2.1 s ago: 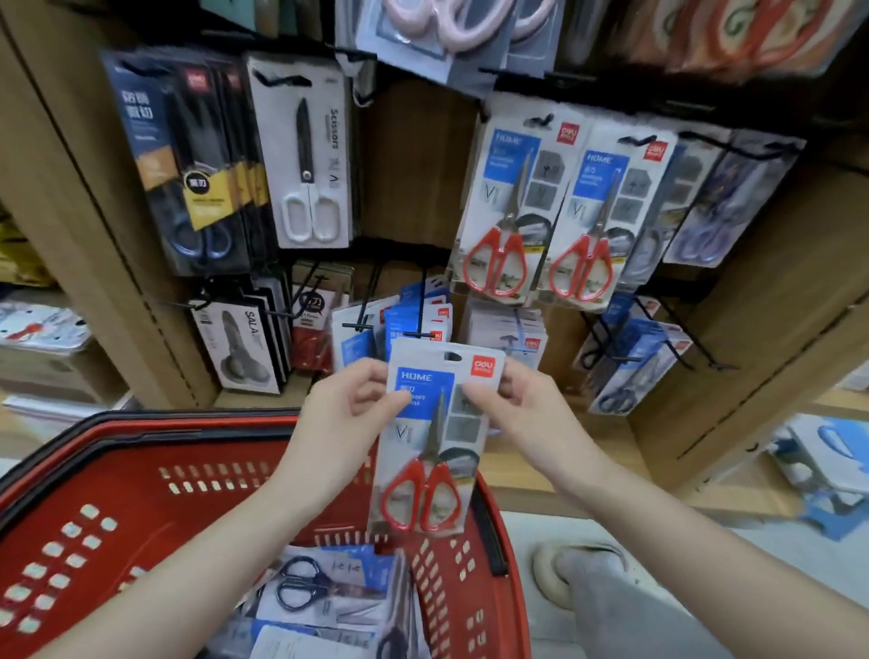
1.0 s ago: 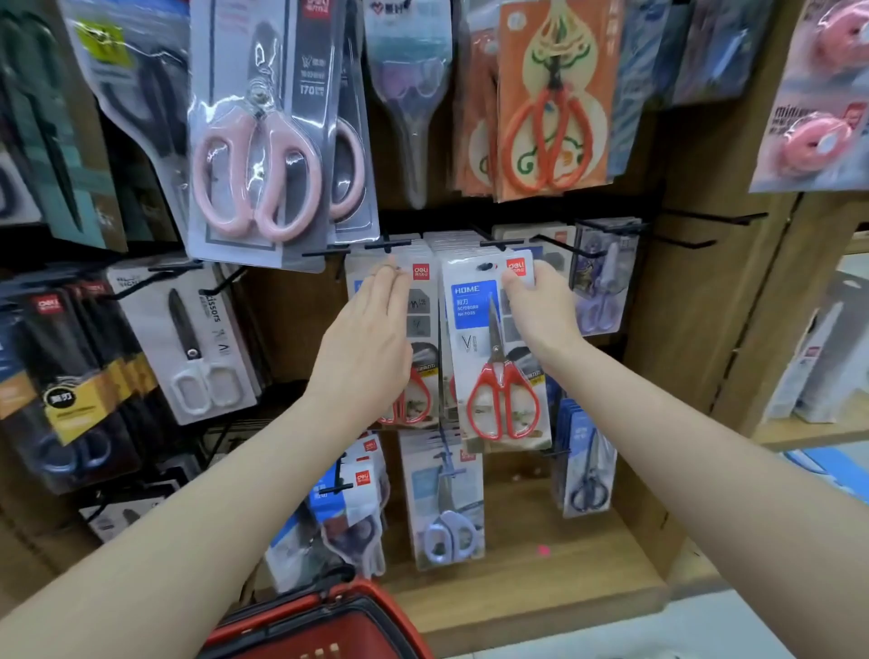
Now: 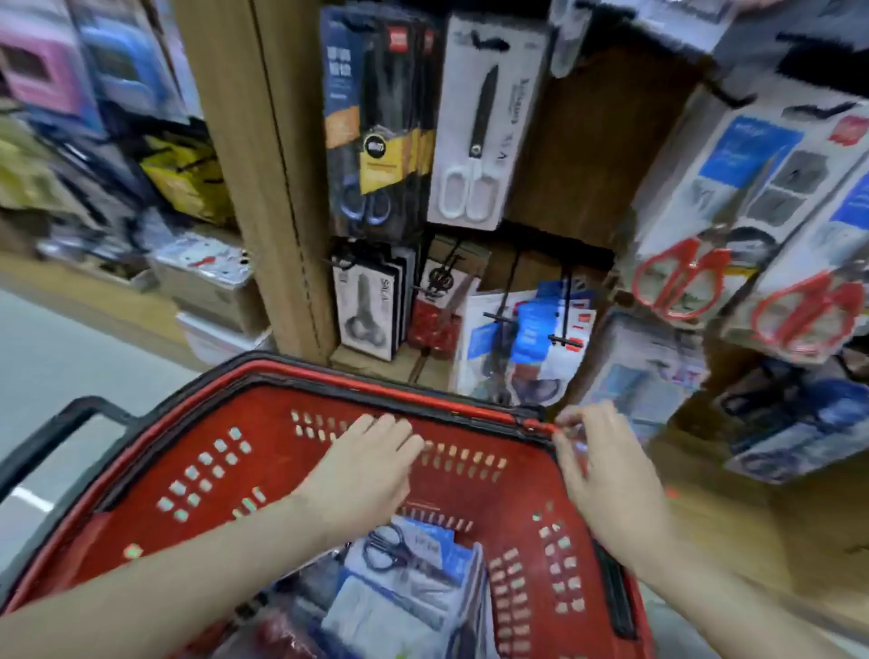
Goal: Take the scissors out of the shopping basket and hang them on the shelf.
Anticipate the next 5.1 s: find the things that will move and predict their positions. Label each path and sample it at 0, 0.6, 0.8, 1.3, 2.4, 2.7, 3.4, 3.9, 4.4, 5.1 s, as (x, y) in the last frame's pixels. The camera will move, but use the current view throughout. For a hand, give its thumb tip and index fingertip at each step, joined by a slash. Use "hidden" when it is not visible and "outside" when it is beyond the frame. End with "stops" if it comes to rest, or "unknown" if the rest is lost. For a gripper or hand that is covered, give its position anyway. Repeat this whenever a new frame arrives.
red-handled scissors pack: hidden outside outside (319, 591) (389, 502) (392, 540) (369, 472) (412, 413) (446, 405) (429, 427)
gray scissors in tapered pouch: hidden outside outside (429, 570) (422, 591) (455, 558) (402, 588) (440, 533) (665, 336) (544, 359)
left hand: (399, 476)/(399, 466) (295, 639)/(302, 614) (291, 619)/(294, 617) (302, 514)/(291, 530) (331, 627)/(315, 579) (363, 585)/(378, 569) (353, 495)/(392, 501) (419, 483)/(428, 460) (437, 390)/(454, 393) (430, 398)/(443, 390)
right hand: (556, 440)/(559, 429) outside outside (424, 533)/(433, 541) (411, 537)/(414, 528) (420, 540)/(415, 538) (410, 647)/(382, 634) (478, 448)/(470, 451) (688, 279)/(689, 300) (561, 344)/(561, 359)

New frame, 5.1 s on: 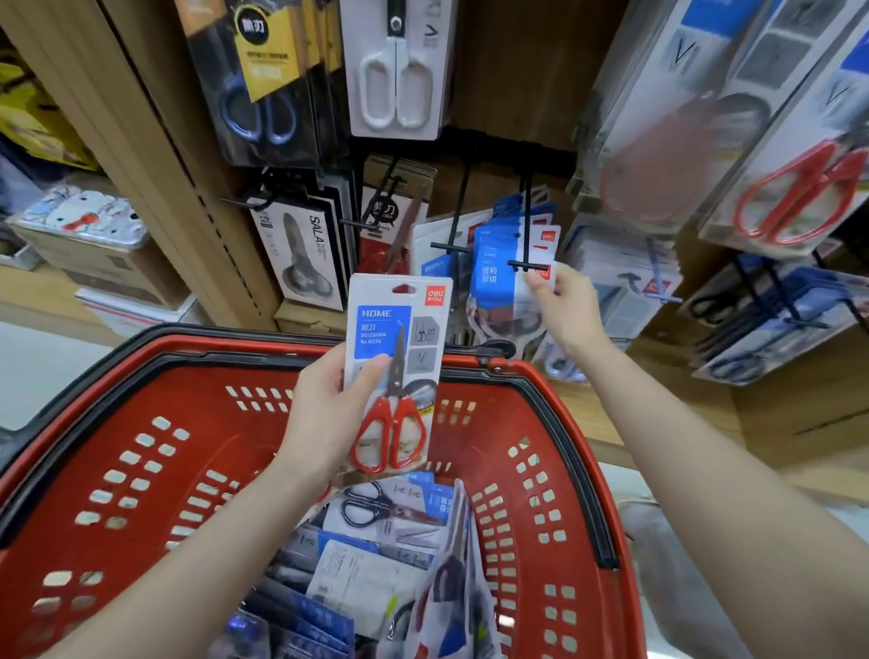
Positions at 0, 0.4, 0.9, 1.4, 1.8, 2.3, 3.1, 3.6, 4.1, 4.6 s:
red-handled scissors pack: (394, 378) (396, 380) (416, 418) (601, 360) (826, 194) (786, 162) stops
gray scissors in tapered pouch: hidden hidden hidden hidden hidden hidden hidden (434, 630) (431, 626) (395, 511)
black-handled scissors pack: hidden hidden hidden hidden hidden hidden hidden (315, 633) (317, 644) (303, 562)
left hand: (381, 353)/(395, 342) (382, 351)/(394, 341) (409, 389)/(425, 378) (634, 374)/(678, 321) outside outside (428, 387)/(422, 379) (320, 579)/(325, 548) (326, 605)/(339, 612) (300, 509)/(302, 515)
right hand: (528, 268)/(529, 286) (530, 259)/(531, 267) (502, 316)/(503, 311) (742, 298)/(726, 288) outside outside (595, 341)/(603, 321) (414, 546)/(403, 514) (434, 587)/(428, 599) (412, 458)/(407, 466)

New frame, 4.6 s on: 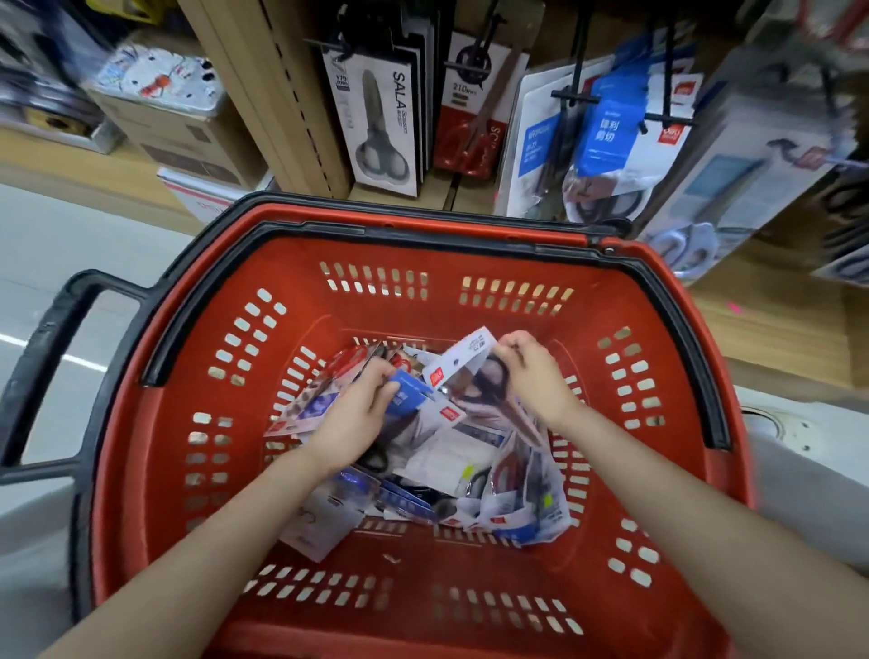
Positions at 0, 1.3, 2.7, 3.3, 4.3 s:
gray scissors in tapered pouch: (489, 387) (482, 424) (702, 362) (741, 214) (626, 154)
black-handled scissors pack: (403, 424) (430, 467) (566, 370) (513, 301) (512, 265)
left hand: (393, 382)/(395, 387) (439, 375)/(456, 366) (550, 302)/(570, 285) (505, 258)/(515, 249) (505, 243)/(512, 245)
right hand: (499, 343)/(494, 351) (491, 375)/(491, 377) (688, 236)/(681, 240) (746, 167)/(740, 188) (645, 131)/(644, 137)

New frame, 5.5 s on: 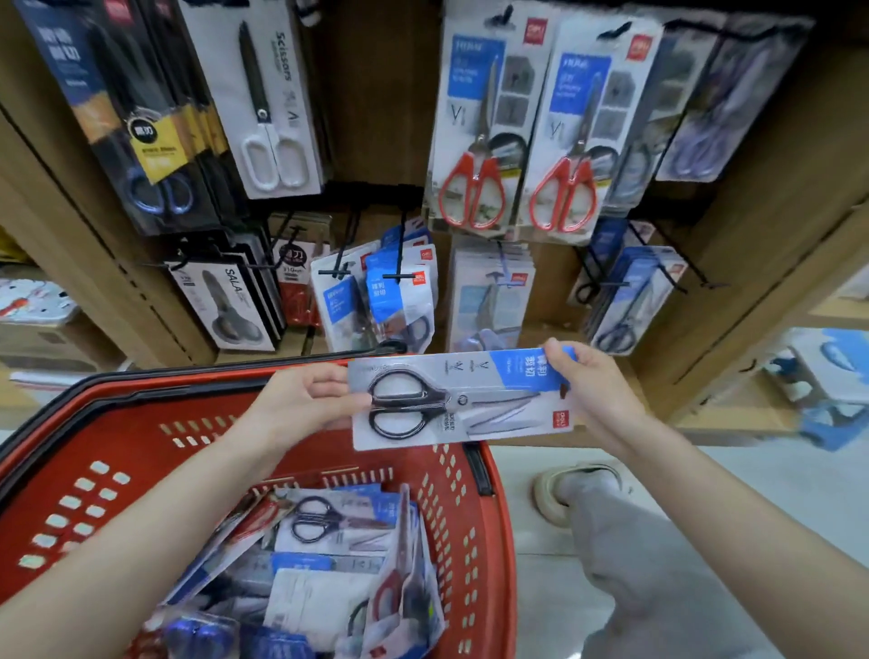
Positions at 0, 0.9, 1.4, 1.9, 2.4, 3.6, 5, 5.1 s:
black-handled scissors pack: (459, 398) (661, 380) (667, 374) (642, 328) (627, 317) stops
navy-handled scissors pack: (315, 605) (315, 605) (315, 605) (315, 605) (315, 605) (315, 605) (315, 431) (315, 421)
blue-handled scissors pack: (201, 636) hidden hidden hidden hidden outside (222, 562) (191, 571)
left hand: (372, 404)/(370, 389) (579, 405)/(591, 401) (617, 310)/(640, 264) (615, 311)/(640, 262) (605, 314)/(631, 268) (244, 588)/(248, 566) (142, 597)/(174, 568) (121, 611)/(149, 581)
right hand: (541, 337)/(530, 359) (787, 340)/(755, 333) (715, 304)/(707, 314) (682, 280)/(677, 280) (690, 297)/(693, 295) (333, 544)/(331, 519) (344, 421)/(354, 426) (345, 415)/(355, 419)

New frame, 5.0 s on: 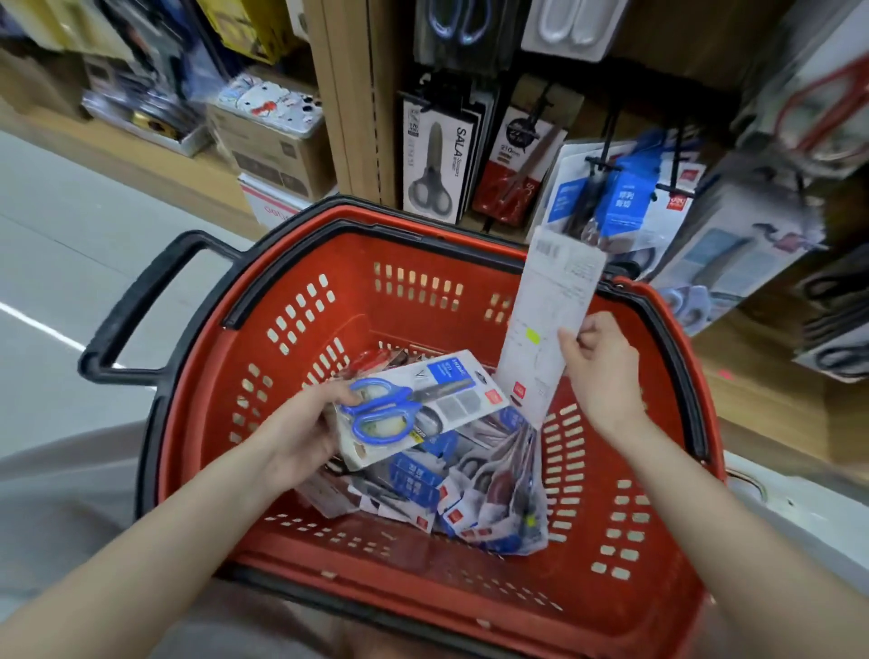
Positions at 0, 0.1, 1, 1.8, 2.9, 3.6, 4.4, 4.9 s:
navy-handled scissors pack: (547, 326) (558, 317) (508, 395) (529, 410) (723, 365) outside outside outside
blue-handled scissors pack: (414, 405) (394, 402) (425, 397) (474, 365) (599, 320) outside (854, 335) (856, 361)
left hand: (363, 406)/(384, 393) (349, 409)/(374, 396) (415, 408)/(432, 405) (473, 395)/(480, 395) (604, 281)/(629, 262) outside (864, 306)/outside (860, 328)/outside
right hand: (559, 327)/(568, 335) (568, 322)/(578, 329) (565, 384)/(536, 383) (582, 343)/(572, 334) (782, 250)/(783, 229) outside unknown

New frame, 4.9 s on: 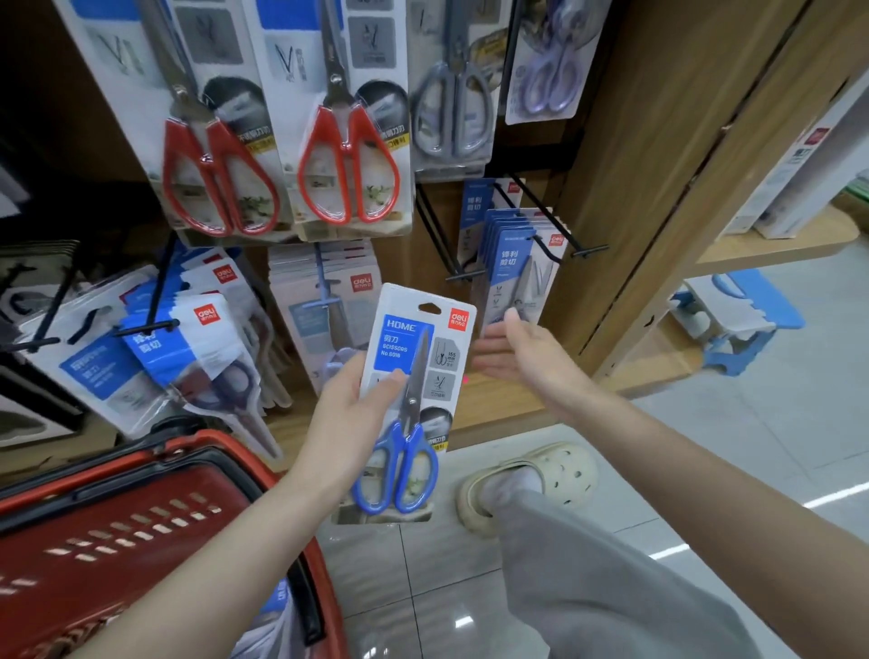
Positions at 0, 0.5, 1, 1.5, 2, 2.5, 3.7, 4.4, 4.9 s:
blue-handled scissors pack: (410, 405) (381, 451) (212, 520) outside outside outside (35, 356) stops
left hand: (400, 366)/(411, 356) (322, 429)/(322, 419) outside outside outside outside outside outside outside
right hand: (502, 309)/(475, 333) (383, 404)/(364, 386) (108, 424)/(110, 431) outside outside outside outside outside/(139, 615) outside/(217, 588)

